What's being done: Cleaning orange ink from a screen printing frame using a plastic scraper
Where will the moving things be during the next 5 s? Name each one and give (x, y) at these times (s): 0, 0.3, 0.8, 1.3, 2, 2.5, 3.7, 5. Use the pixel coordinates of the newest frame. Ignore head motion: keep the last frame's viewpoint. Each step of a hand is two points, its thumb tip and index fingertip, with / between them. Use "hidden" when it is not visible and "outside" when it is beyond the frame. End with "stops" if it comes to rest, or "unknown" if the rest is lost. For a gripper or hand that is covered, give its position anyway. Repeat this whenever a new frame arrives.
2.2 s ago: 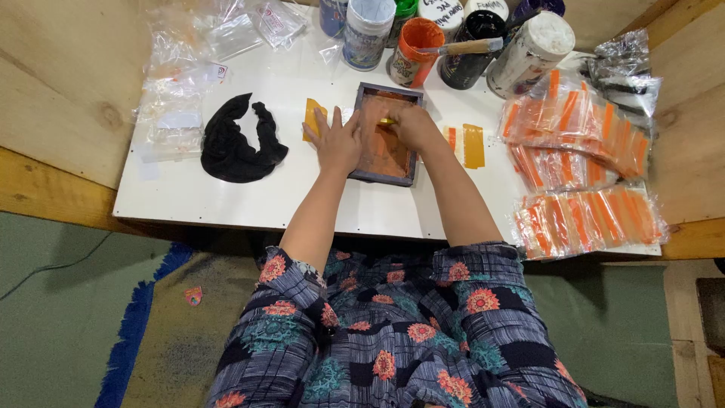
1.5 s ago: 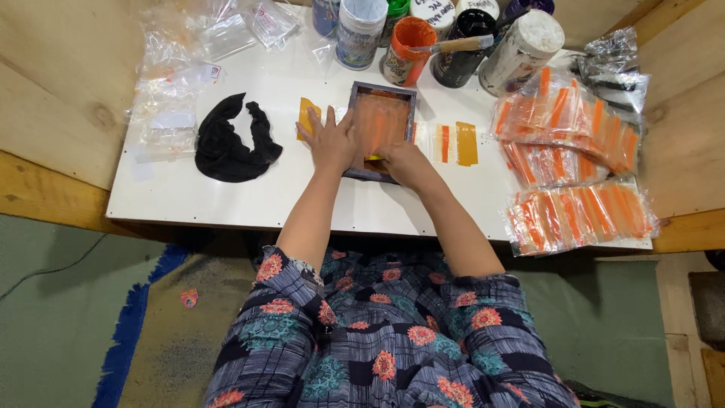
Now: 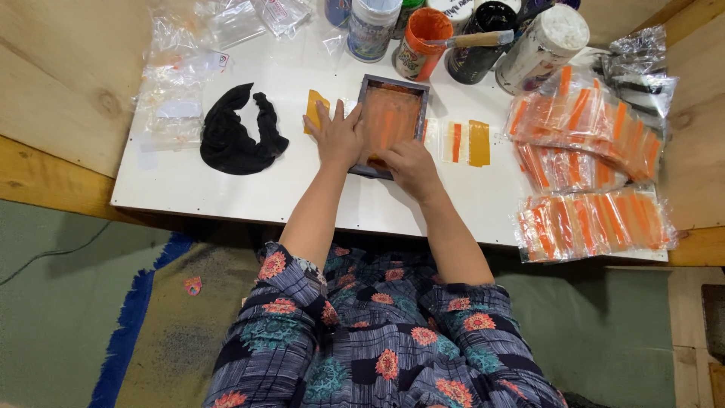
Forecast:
yellow plastic scraper: (377, 158) (383, 155) (385, 151) (383, 158) (390, 153) (394, 148) (387, 145) (384, 145)
left hand: (361, 122)/(360, 107) (360, 122)/(360, 107) (359, 122)/(359, 108) (360, 122)/(359, 107) (358, 133)/(360, 119) (353, 137)/(359, 120) stops
right hand: (385, 156)/(378, 153) (386, 155)/(380, 149) (394, 154)/(387, 147) (389, 158)/(382, 152) (395, 151)/(390, 148) (401, 147)/(394, 140) (387, 149)/(386, 142) (387, 150)/(382, 145)

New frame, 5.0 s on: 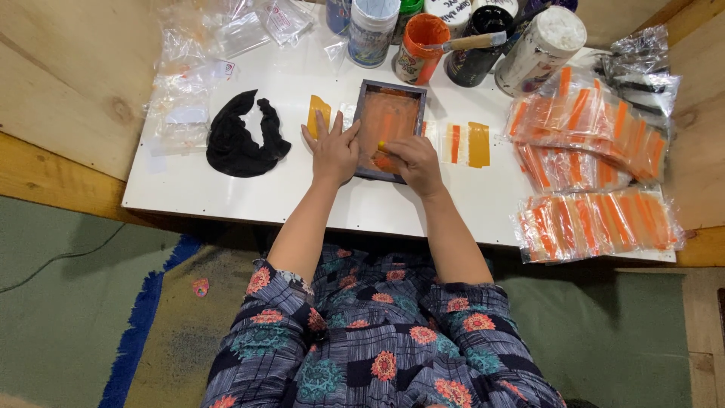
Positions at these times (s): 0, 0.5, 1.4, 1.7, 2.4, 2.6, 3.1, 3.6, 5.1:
yellow plastic scraper: (383, 146) (383, 151) (392, 143) (388, 145) (405, 116) (400, 100) (390, 96) (382, 115) (392, 91)
right hand: (386, 151)/(381, 146) (385, 153)/(381, 147) (401, 144)/(396, 138) (395, 147)/(389, 143) (411, 118)/(407, 109) (406, 100)/(404, 93) (395, 98)/(391, 93) (386, 119)/(381, 117) (400, 94)/(395, 84)

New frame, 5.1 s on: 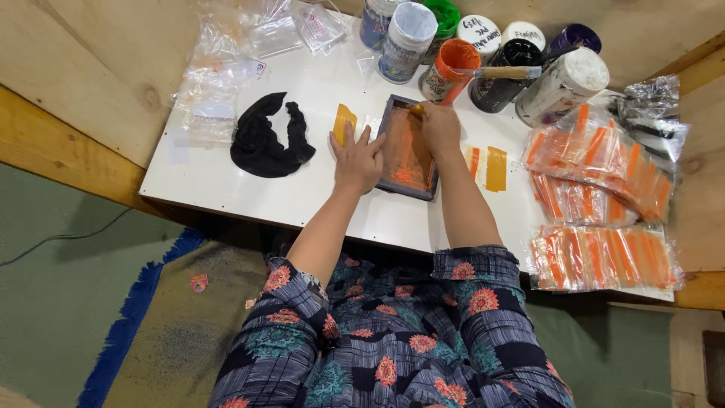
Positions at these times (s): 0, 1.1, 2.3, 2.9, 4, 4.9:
yellow plastic scraper: (416, 110) (421, 125) (406, 151) (423, 161) (413, 173) (422, 115)
right hand: (424, 113)/(420, 103) (424, 128)/(421, 121) (409, 155)/(405, 145) (424, 164)/(420, 159) (412, 175)/(411, 167) (427, 118)/(425, 107)

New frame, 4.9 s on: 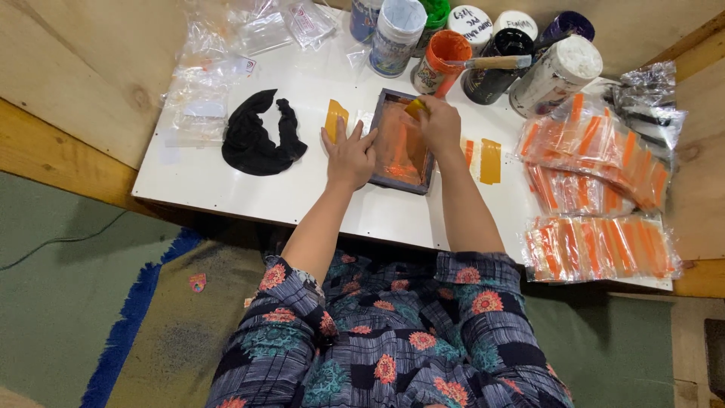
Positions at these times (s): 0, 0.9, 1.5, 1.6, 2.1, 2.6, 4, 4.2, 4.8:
yellow plastic scraper: (415, 108) (395, 156) (410, 106) (408, 107) (398, 137) (394, 153) (411, 160) (410, 161) (407, 164)
right hand: (420, 110)/(417, 99) (401, 162)/(395, 158) (410, 111)/(408, 103) (410, 110)/(408, 102) (404, 141)/(397, 138) (400, 158)/(395, 154) (418, 160)/(412, 150) (417, 160)/(411, 151) (413, 162)/(407, 158)

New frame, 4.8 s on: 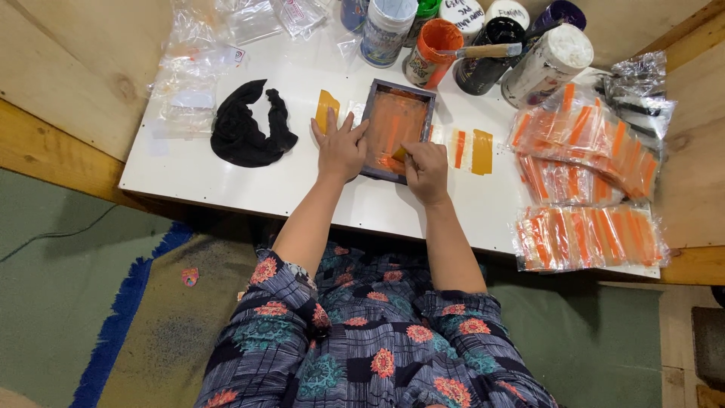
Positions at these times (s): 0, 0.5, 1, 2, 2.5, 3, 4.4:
gray screen printing frame with orange ink: (398, 130) (398, 130) (398, 130) (398, 130) (398, 130) (395, 130) (356, 110)
yellow plastic scraper: (400, 154) (396, 166) (401, 170) (401, 170) (401, 170) (401, 170) (362, 147)
left hand: (361, 138)/(368, 124) (361, 139)/(367, 124) (361, 131)/(355, 120) (372, 126)/(351, 112) (373, 133)/(357, 116) (370, 130)/(360, 116) (327, 113)/(322, 109)
right hand: (406, 152)/(399, 148) (394, 167)/(393, 166) (444, 143)/(440, 137) (447, 159)/(436, 157) stops

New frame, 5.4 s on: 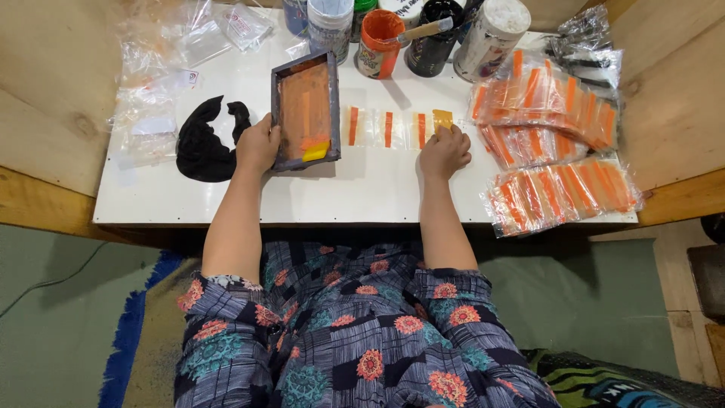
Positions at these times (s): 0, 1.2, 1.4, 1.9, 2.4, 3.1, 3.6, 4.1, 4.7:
gray screen printing frame with orange ink: (305, 111) (334, 117) (339, 115) (337, 118) (324, 134) (317, 138) stops
yellow plastic scraper: (315, 151) (357, 160) (363, 161) (364, 163) (367, 172) (364, 176) stops
black cloth rag: (207, 148) (207, 148) (207, 148) (203, 143) (226, 127) stops
clear plastic strip with orange stripes: (384, 128) (399, 128) stops
left hand: (277, 127)/(269, 114) (309, 135)/(296, 116) (313, 137)/(302, 118) (252, 133)/(243, 133) (254, 120)/(300, 113) (244, 135)/(295, 124) (223, 129)/(279, 146) (233, 138)/(284, 127) (233, 137)/(280, 121)
right hand: (435, 139)/(437, 131) (388, 144)/(390, 135) (383, 138)/(372, 145) (377, 141)/(369, 148) (371, 145)/(366, 158) (365, 147)/(361, 157) stops

